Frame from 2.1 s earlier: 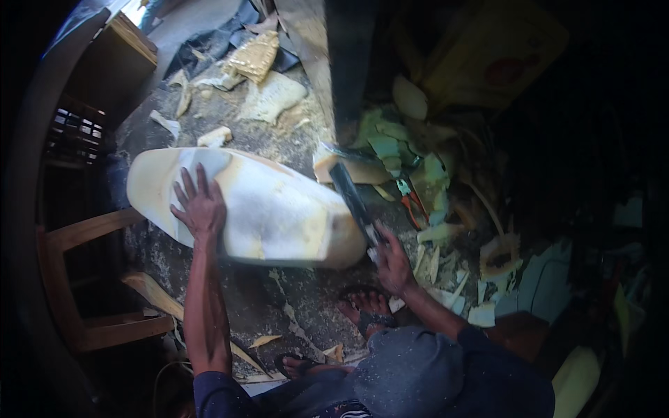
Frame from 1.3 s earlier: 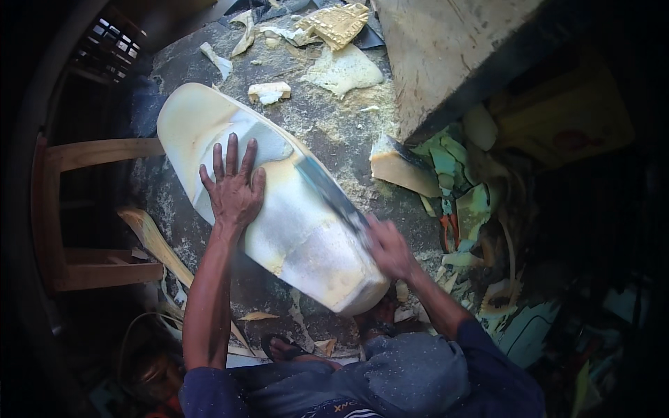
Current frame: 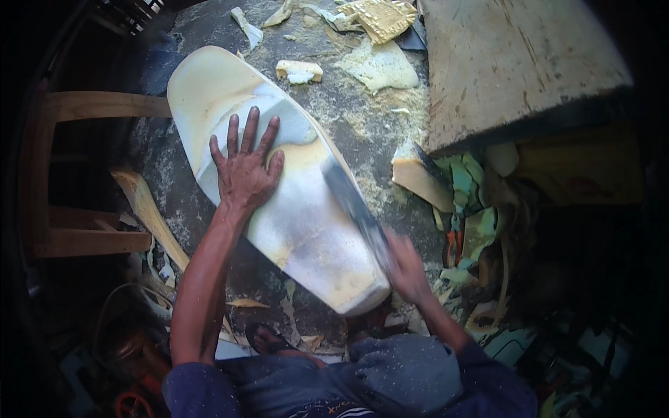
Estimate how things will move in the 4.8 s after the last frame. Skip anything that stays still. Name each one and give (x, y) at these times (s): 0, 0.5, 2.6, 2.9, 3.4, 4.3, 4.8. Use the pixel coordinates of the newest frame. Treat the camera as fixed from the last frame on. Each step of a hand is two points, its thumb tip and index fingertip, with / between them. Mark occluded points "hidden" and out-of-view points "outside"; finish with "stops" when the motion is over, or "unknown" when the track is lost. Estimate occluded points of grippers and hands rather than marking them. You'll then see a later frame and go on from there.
flat metal rasp: (361, 214) (384, 266) (384, 229) (392, 245) (384, 211) (355, 166) (354, 139)
left hand: (277, 155)/(276, 119) (276, 154)/(276, 119) (289, 152)/(285, 115) (293, 152)/(288, 115) (292, 150)/(288, 112) (276, 147)/(275, 112) unknown
right hand: (387, 253)/(383, 233) (396, 292)/(391, 267) (387, 242)/(389, 235) (393, 259)/(397, 240) (390, 236)/(393, 231) (361, 203)/(360, 204) (368, 178)/(368, 182)

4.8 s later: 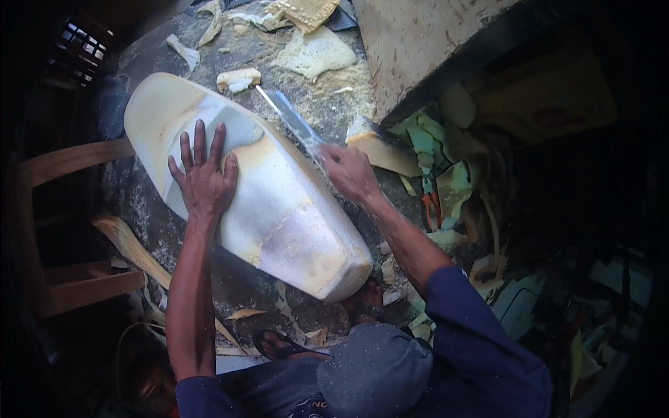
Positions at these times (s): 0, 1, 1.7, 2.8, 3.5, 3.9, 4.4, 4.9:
flat metal rasp: (301, 130) (323, 191) (305, 156) (353, 246) (338, 217) (328, 202) (357, 243) (378, 155)
right hand: (323, 163)/(326, 167) (345, 226)/(343, 224) (330, 207)/(331, 205) (370, 273)/(362, 258) (355, 249)/(352, 239) (354, 241)/(349, 231) (372, 264)/(365, 252) (405, 185)/(392, 169)

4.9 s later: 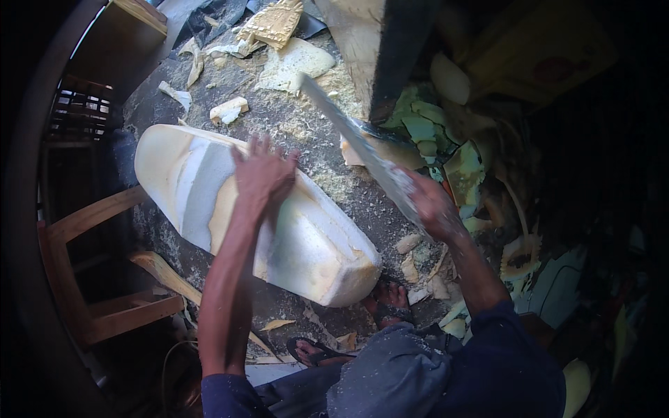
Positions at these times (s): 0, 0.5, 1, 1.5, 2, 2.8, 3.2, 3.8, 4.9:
foam motorcycle seat: (256, 214) (258, 218) (253, 216) (248, 212) (251, 212) (243, 207) (223, 181) (231, 173) (228, 171)
flat metal rasp: (368, 157) (328, 206) (316, 195) (357, 230) (379, 257) (381, 234) (299, 225) (296, 218) (293, 172)
left hand: (298, 153)/(276, 141) (242, 179)/(227, 155) (247, 183)/(228, 157) (251, 184)/(232, 158) (253, 187)/(234, 161) (312, 246)/(299, 213) (243, 255)/(223, 242) (311, 279)/(255, 292) (310, 272)/(255, 287)
right hand: (400, 182)/(388, 166) (367, 247)/(361, 239) (352, 235)/(351, 230) (380, 254)/(377, 241) (387, 266)/(382, 251) (402, 271)/(398, 252) (311, 254)/(307, 228) (315, 225)/(284, 235) (315, 178)/(279, 193)

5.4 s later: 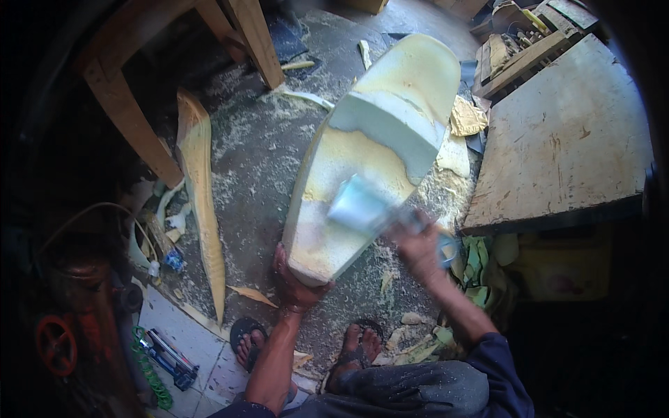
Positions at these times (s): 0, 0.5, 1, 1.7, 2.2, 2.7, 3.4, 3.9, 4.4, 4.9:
foam motorcycle seat: (368, 153) (369, 157) (369, 155) (373, 159) (368, 178) (363, 225) (327, 244) (331, 240) (335, 221) (339, 215)
flat metal rasp: (389, 219) (369, 251) (436, 188) (458, 239) (464, 305) (472, 270) (412, 242) (437, 222) (408, 158) (404, 198)
left hand: (335, 281)/(281, 249) (336, 281)/(284, 248) (336, 281)/(281, 246) (373, 304)/(332, 270) (299, 167)/(281, 164) (279, 260)/(299, 257) (287, 255)/(277, 226) (290, 255)/(273, 229) (344, 242)/(351, 206) unknown
right hand: (405, 230)/(378, 221) (376, 251)/(357, 252) (435, 214)/(422, 192) (445, 269)/(459, 242) (439, 321)/(455, 312) (447, 290)/(468, 279) (396, 255)/(408, 235) (432, 242)/(433, 226) (404, 175)/(400, 169) (403, 201)/(401, 196)

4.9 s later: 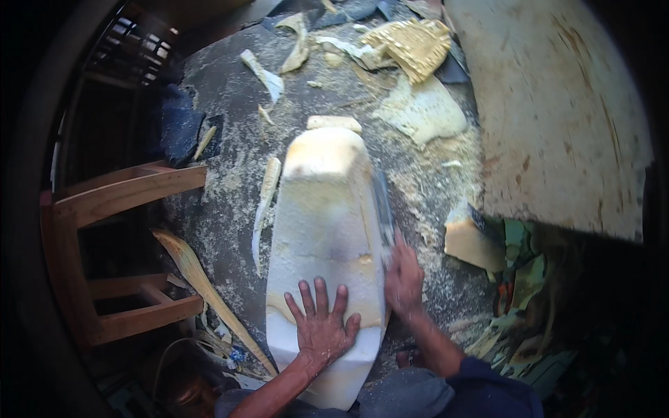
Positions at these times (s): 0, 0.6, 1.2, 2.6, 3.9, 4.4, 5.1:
foam motorcycle seat: (327, 281) (330, 269) hidden (324, 264) (324, 277) stops
flat metal rasp: (387, 225) (372, 156) (365, 157) (358, 145) (378, 248) (359, 147) (433, 309)
right hand: (385, 233)/(384, 221) (383, 201)/(386, 181) (378, 206)/(371, 190) (373, 204)/(372, 194) (371, 234)/(369, 213) (374, 197)/(377, 176) (429, 313)/(419, 306)

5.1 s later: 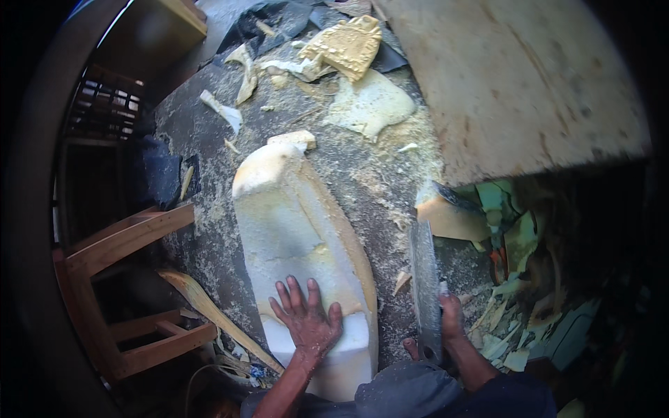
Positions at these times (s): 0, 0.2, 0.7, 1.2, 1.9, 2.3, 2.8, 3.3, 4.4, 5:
foam motorcycle seat: (308, 278) (308, 280) (296, 299) (317, 311) (320, 315) (315, 303) (317, 294) (302, 275) (304, 356) (308, 321)
flat metal rasp: (426, 291) (437, 305) (406, 282) (335, 344) (354, 288) (315, 308) (307, 203) (418, 254) (416, 274) (416, 274)
left hand: (334, 304)/(312, 279) (376, 315)/(384, 296) (365, 361)/(359, 362) (373, 390)/(371, 382) (367, 373)/(375, 375) (371, 388)/(369, 379) (372, 378)/(367, 373) (392, 332)/(383, 338) (275, 305)/(216, 293) (309, 302)/(276, 286)
right hand: (422, 295)/(413, 291) (436, 333)/(425, 319) (415, 290)/(400, 277) (380, 264)/(356, 276) (385, 260)/(363, 270) (376, 215)/(348, 224) (362, 178)/(325, 185) (428, 264)/(430, 237) (526, 238)/(533, 224) (447, 249)/(451, 217)

